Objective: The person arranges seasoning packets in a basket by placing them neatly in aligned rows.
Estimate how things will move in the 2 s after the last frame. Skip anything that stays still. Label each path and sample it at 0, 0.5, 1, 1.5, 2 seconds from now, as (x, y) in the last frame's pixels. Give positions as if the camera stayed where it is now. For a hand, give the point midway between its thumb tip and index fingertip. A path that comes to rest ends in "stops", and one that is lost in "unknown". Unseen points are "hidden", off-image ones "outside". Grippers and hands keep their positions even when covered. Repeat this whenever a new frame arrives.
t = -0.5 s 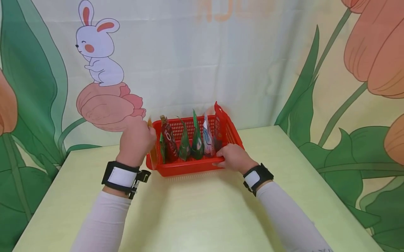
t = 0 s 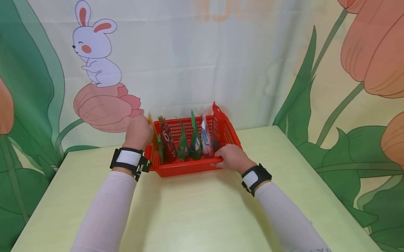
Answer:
left hand: (152, 128) (156, 136) (162, 140) (160, 139) unknown

